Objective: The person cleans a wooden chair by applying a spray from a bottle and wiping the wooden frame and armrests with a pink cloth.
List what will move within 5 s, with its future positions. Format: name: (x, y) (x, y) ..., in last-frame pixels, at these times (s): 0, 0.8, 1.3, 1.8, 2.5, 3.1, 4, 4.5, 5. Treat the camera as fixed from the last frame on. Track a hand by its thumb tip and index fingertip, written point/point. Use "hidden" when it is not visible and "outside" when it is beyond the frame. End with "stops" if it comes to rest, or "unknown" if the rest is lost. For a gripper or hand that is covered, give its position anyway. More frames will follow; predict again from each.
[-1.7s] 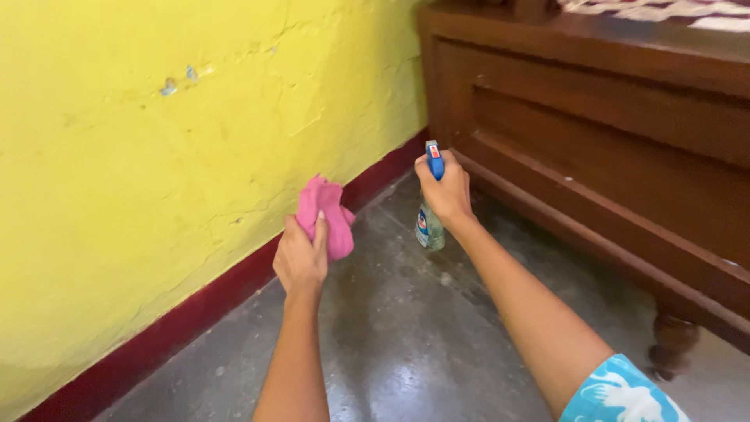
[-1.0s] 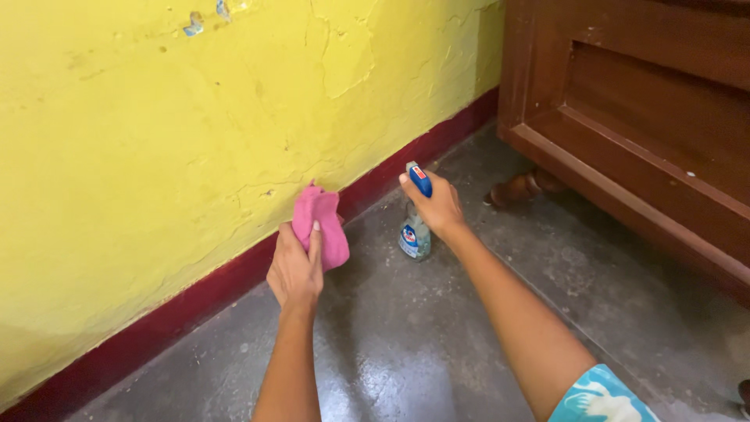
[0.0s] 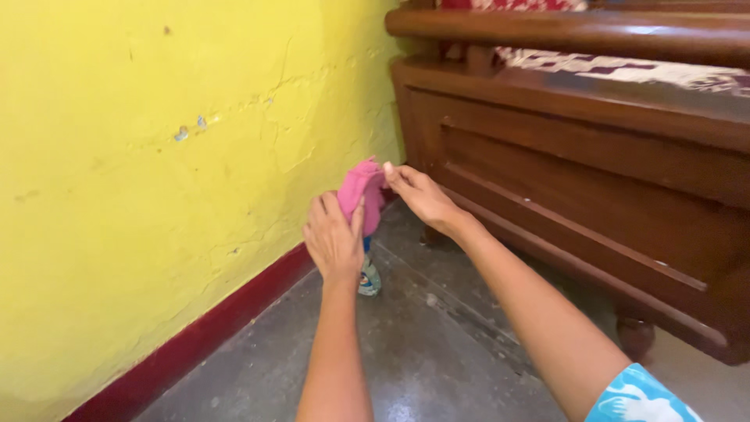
pink cloth: (363, 193) (570, 207) (575, 208) (712, 193) (710, 189) (511, 124) (453, 124) (583, 157) (587, 154)
left hand: (360, 203)/(335, 199) (534, 240)/(511, 173) (548, 220)/(535, 188) (601, 180)/(567, 173) (507, 177)/(484, 141) (417, 164)/(394, 136) (403, 156)/(380, 131) (425, 165)/(404, 138) (456, 175)/(433, 151)
right hand: (385, 168)/(384, 180) (578, 197)/(561, 152) (608, 194)/(611, 148) outside/(737, 189) (688, 236)/(666, 184) (505, 176)/(481, 130) (456, 158)/(437, 123) (582, 203)/(552, 155) (581, 193)/(555, 148)

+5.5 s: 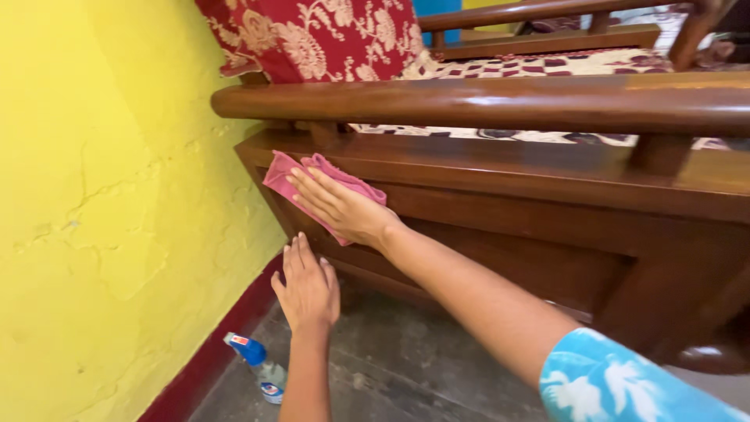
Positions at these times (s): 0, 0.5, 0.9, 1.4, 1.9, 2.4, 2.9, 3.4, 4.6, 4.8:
pink cloth: (316, 190) (295, 197) (335, 203) (321, 211) (317, 208) (323, 208) (293, 189) (270, 148) (291, 144) (287, 147)
left hand: (324, 260)/(299, 235) (308, 263)/(282, 239) (301, 258)/(272, 233) (268, 286)/(244, 259) (237, 253)/(215, 221) (299, 212)/(291, 207) (267, 192)/(266, 173) (251, 126)/(234, 109) (244, 147)/(245, 131) (242, 155)/(241, 139)
right hand: (334, 234)/(294, 190) (311, 223)/(277, 196) (344, 219)/(308, 196) (332, 233)/(298, 207) (314, 201)/(304, 180) (310, 204)/(305, 189) (306, 200)/(258, 183) (282, 145)/(263, 120) (250, 149)/(262, 135) (243, 155)/(257, 133)

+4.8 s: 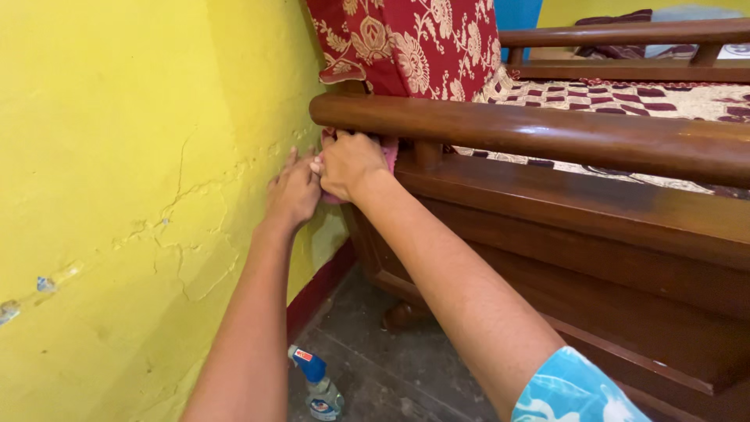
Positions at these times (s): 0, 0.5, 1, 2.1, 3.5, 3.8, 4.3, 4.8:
pink cloth: (361, 162) (378, 171) (402, 178) (364, 169) (353, 166) (360, 165) (420, 171) (455, 199)
left hand: (316, 166)/(314, 149) (344, 198)/(337, 145) (344, 189)/(354, 161) (338, 188)/(342, 157) (316, 181)/(325, 135) (336, 189)/(338, 146) (409, 220)/(408, 181) (436, 228)/(444, 155)
right hand: (318, 167)/(333, 145) (348, 168)/(346, 146) (370, 189)/(369, 166) (351, 191)/(358, 157) (319, 171)/(331, 151) (348, 178)/(353, 158) (427, 212)/(427, 178) (439, 222)/(458, 172)

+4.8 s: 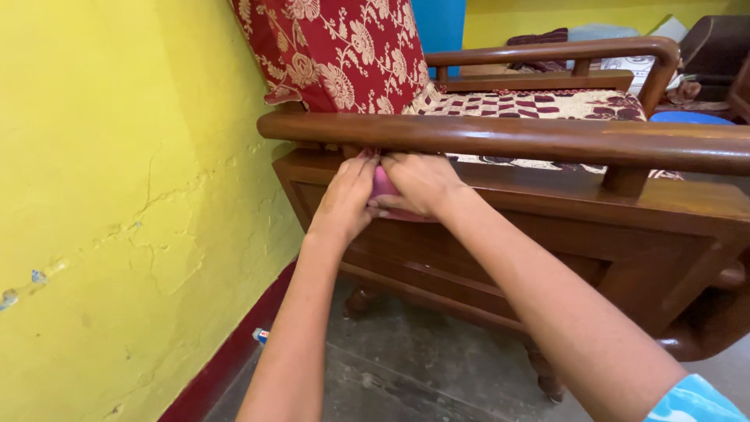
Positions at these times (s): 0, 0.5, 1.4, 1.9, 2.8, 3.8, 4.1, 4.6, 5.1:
pink cloth: (388, 188) (419, 189) (555, 207) (435, 188) (531, 208) (404, 187) (406, 185) (519, 205) (526, 203)
left hand: (377, 212)/(376, 154) (407, 212)/(411, 160) (538, 224)/(529, 165) (425, 204)/(421, 164) (518, 222)/(510, 176) (378, 191)/(390, 163) (386, 198)/(392, 159) (486, 228)/(497, 175) (489, 222)/(507, 169)
right hand: (375, 205)/(389, 166) (409, 205)/(430, 177) (538, 212)/(562, 192) (422, 196)/(445, 176) (519, 222)/(532, 189) (396, 188)/(415, 169) (398, 195)/(417, 174) (511, 217)/(520, 185) (516, 213)/(530, 182)

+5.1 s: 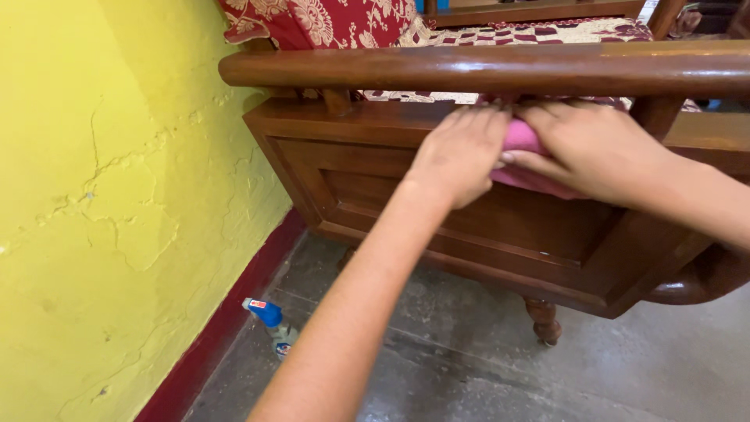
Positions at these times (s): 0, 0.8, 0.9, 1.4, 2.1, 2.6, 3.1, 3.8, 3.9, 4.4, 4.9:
pink cloth: (524, 149) (379, 136) (380, 135) (491, 148) (477, 143) (376, 133) (434, 143) (529, 145) (504, 145) (375, 130) (433, 140)
left hand: (481, 171)/(502, 109) (352, 153)/(360, 107) (356, 156)/(362, 107) (451, 174)/(469, 118) (438, 164)/(455, 108) (351, 152)/(357, 107) (407, 154)/(412, 118) (481, 165)/(506, 106) (458, 167)/(481, 106) (346, 152)/(357, 105) (405, 153)/(409, 117)
right hand: (513, 160)/(530, 123) (372, 145)/(388, 119) (370, 146)/(388, 121) (485, 165)/(487, 121) (464, 152)/(486, 123) (365, 140)/(386, 119) (432, 152)/(438, 122) (524, 156)/(539, 128) (495, 155)/(508, 122) (366, 137)/(385, 113) (430, 154)/(426, 114)

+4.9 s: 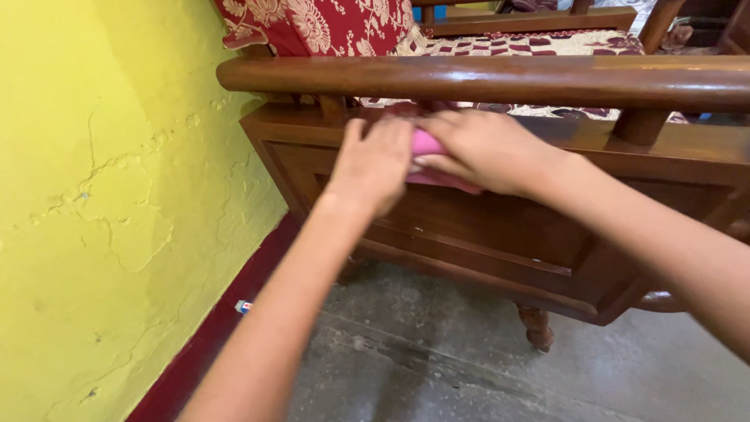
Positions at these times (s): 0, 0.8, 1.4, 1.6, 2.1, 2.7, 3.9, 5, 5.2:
pink cloth: (429, 150) (494, 154) (381, 147) (391, 148) (536, 164) (446, 150) (521, 160) (695, 193) (703, 193)
left hand: (402, 162)/(405, 127) (458, 176)/(475, 120) (356, 158)/(360, 115) (372, 157)/(368, 122) (507, 177)/(508, 126) (402, 170)/(423, 121) (458, 137)/(447, 115) (476, 155)/(448, 119) (477, 155)/(450, 118)
right hand: (426, 163)/(422, 125) (487, 162)/(507, 139) (371, 151)/(388, 131) (382, 155)/(395, 130) (533, 176)/(523, 133) (435, 160)/(448, 131) (543, 182)/(530, 135) (671, 206)/(692, 135) (662, 200)/(664, 117)

